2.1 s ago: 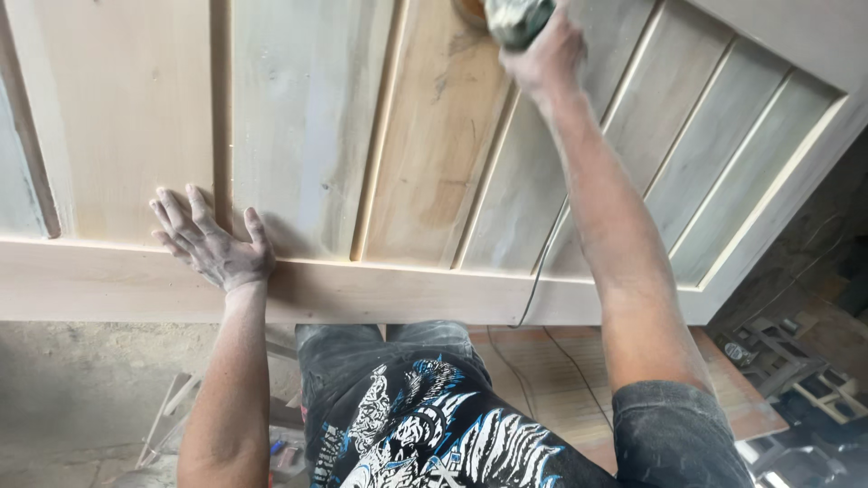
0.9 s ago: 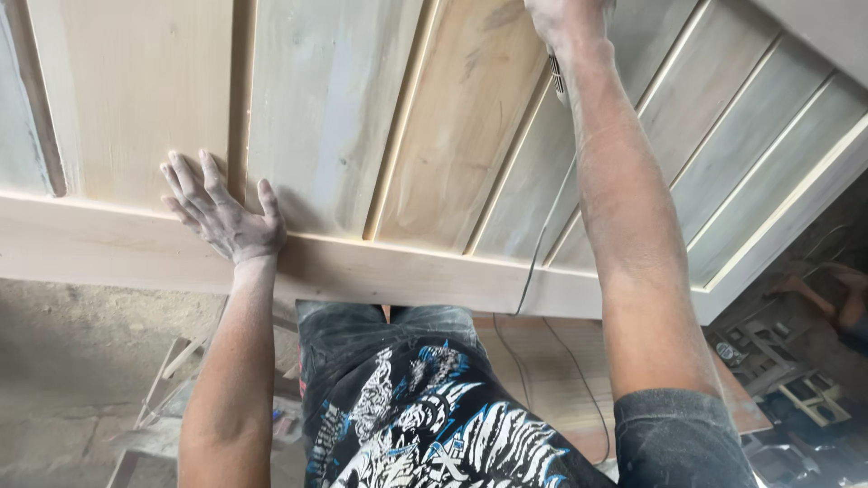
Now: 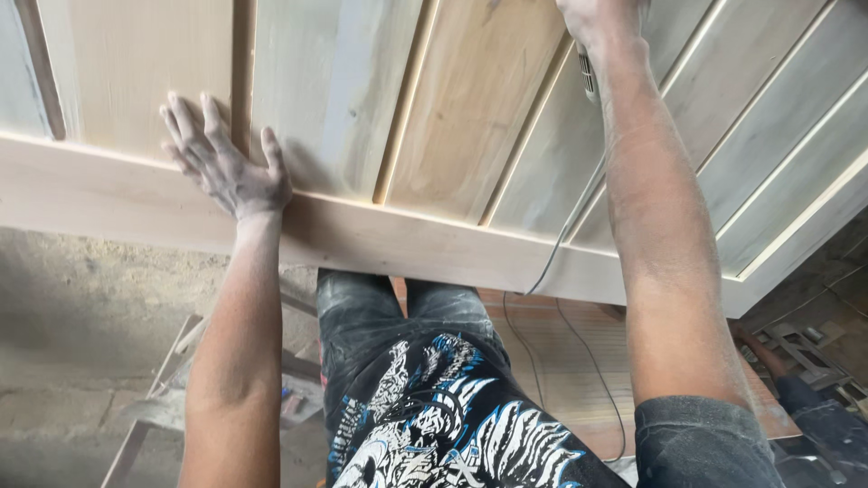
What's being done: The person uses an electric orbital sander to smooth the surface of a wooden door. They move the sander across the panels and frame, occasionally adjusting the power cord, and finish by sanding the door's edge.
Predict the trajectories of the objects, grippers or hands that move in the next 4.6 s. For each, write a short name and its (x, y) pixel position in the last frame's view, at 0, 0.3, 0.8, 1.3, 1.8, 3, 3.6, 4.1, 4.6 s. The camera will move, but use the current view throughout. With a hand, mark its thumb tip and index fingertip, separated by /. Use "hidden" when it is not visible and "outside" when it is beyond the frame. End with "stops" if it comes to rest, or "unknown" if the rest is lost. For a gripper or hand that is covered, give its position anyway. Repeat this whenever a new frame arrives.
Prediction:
green and white corded electric sander: (587, 70) (458, 116) (478, 135) (447, 176) (426, 196) (494, 115) (480, 210) (579, 27) outside
left hand: (264, 127)/(201, 95) (259, 124)/(200, 94) (265, 131)/(198, 111) (267, 137)/(198, 118) (264, 128)/(198, 102) (265, 134)/(206, 106) (258, 126)/(203, 95) (491, 214)/(494, 164) (421, 64)/(393, 2)
right hand: (536, 23)/outside (453, 151)/(494, 105) (459, 170)/(491, 129) (446, 204)/(479, 164) (429, 223)/(459, 189) (482, 150)/(528, 110) (475, 236)/(510, 207) (565, 65)/(613, 30) (530, 36)/outside

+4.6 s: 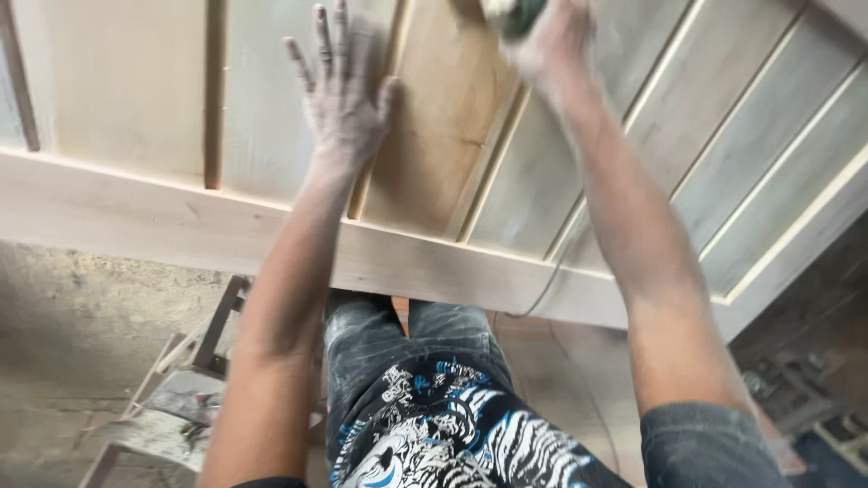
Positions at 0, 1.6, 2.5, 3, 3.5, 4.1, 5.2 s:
green and white corded electric sander: (513, 14) (312, 193) (251, 66) outside (213, 10) outside hidden
right hand: (498, 53)/outside (308, 224)/(337, 188) (264, 104)/(284, 46) (249, 22)/outside (248, 59)/outside (250, 20)/outside unknown

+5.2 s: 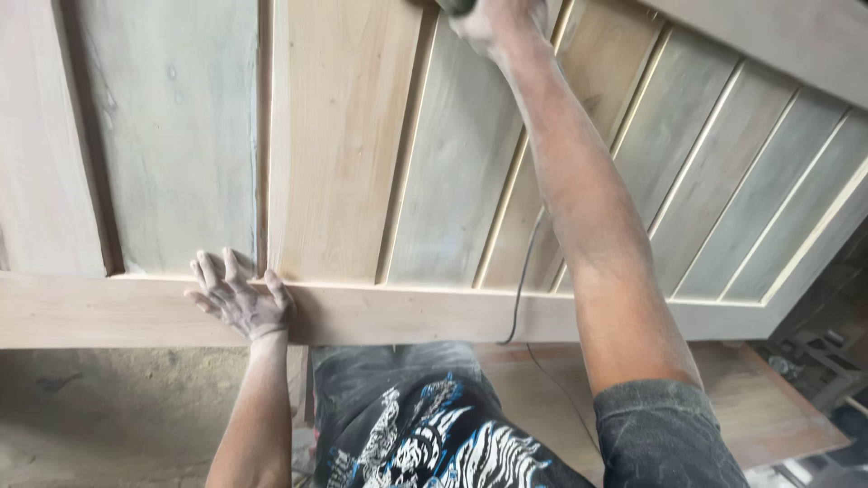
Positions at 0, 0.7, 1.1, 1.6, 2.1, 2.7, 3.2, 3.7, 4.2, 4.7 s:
green and white corded electric sander: hidden (572, 10) outside (561, 49) (452, 236) (500, 43) (443, 248) (478, 145) (477, 91) (453, 189)

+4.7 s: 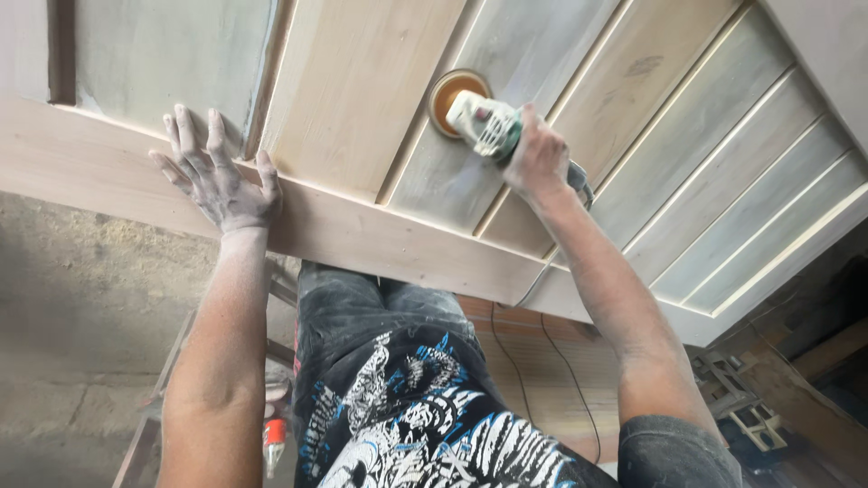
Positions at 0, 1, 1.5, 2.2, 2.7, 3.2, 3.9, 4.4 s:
green and white corded electric sander: (486, 126) (474, 178) (464, 221) (476, 223) (560, 117) (623, 106) (539, 151) (632, 98)
right hand: (495, 160)/(526, 117) (474, 201)/(508, 167) (458, 240)/(495, 214) (471, 244)/(512, 214) (544, 144)/(588, 118) (611, 40)/(653, 24) (524, 173)/(568, 149) (620, 30)/(654, 22)

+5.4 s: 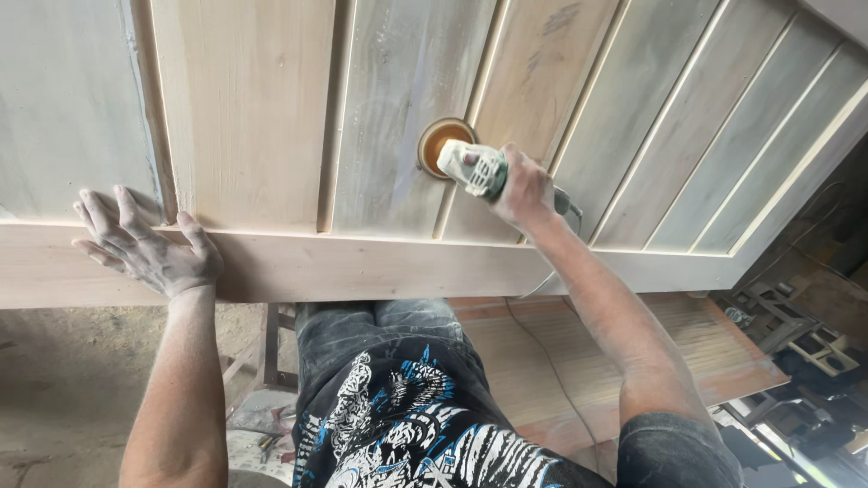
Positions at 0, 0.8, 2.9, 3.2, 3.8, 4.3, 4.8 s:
green and white corded electric sander: (475, 168) (479, 160) hidden (407, 196) (421, 148) (467, 80) outside
left hand: (176, 206)/(120, 181) (175, 207)/(115, 183) (173, 211)/(111, 186) (176, 217)/(116, 193) (178, 220)/(115, 195) (176, 216)/(109, 190) (167, 212)/(100, 191)

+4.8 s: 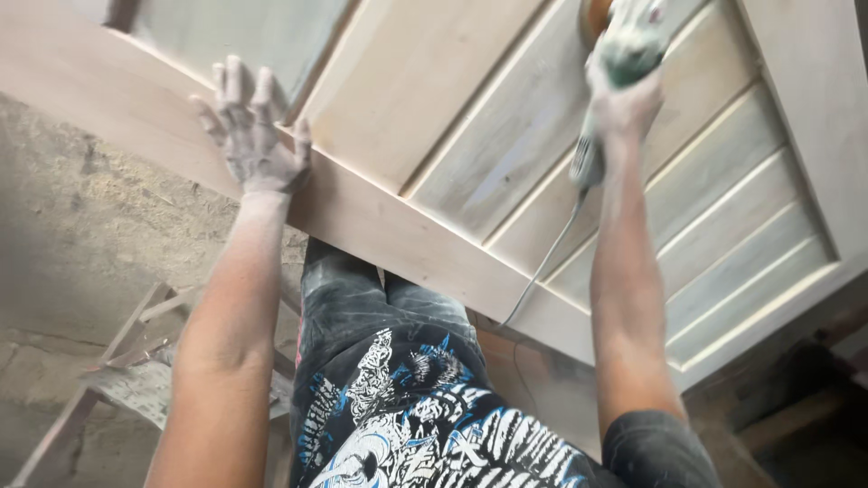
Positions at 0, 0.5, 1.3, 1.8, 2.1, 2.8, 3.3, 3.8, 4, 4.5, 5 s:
green and white corded electric sander: (629, 41) (399, 105) (349, 63) (352, 141) (350, 143) (447, 125) (359, 105) (365, 60) (368, 39) outside outside
left hand: (302, 108)/(260, 59) (247, 104)/(182, 52) (146, 42)/(80, 7) (151, 40)/(80, 5) (155, 40)/(88, 7) (146, 37)/(63, 1) (142, 30)/outside (141, 31)/outside (141, 28)/outside (141, 25)/outside (140, 23)/outside
right hand: (593, 62)/(643, 43) (404, 143)/(433, 90) (326, 109)/(377, 73) (342, 177)/(378, 144) (335, 174)/(377, 146) (422, 154)/(469, 131) (356, 139)/(402, 100) unknown

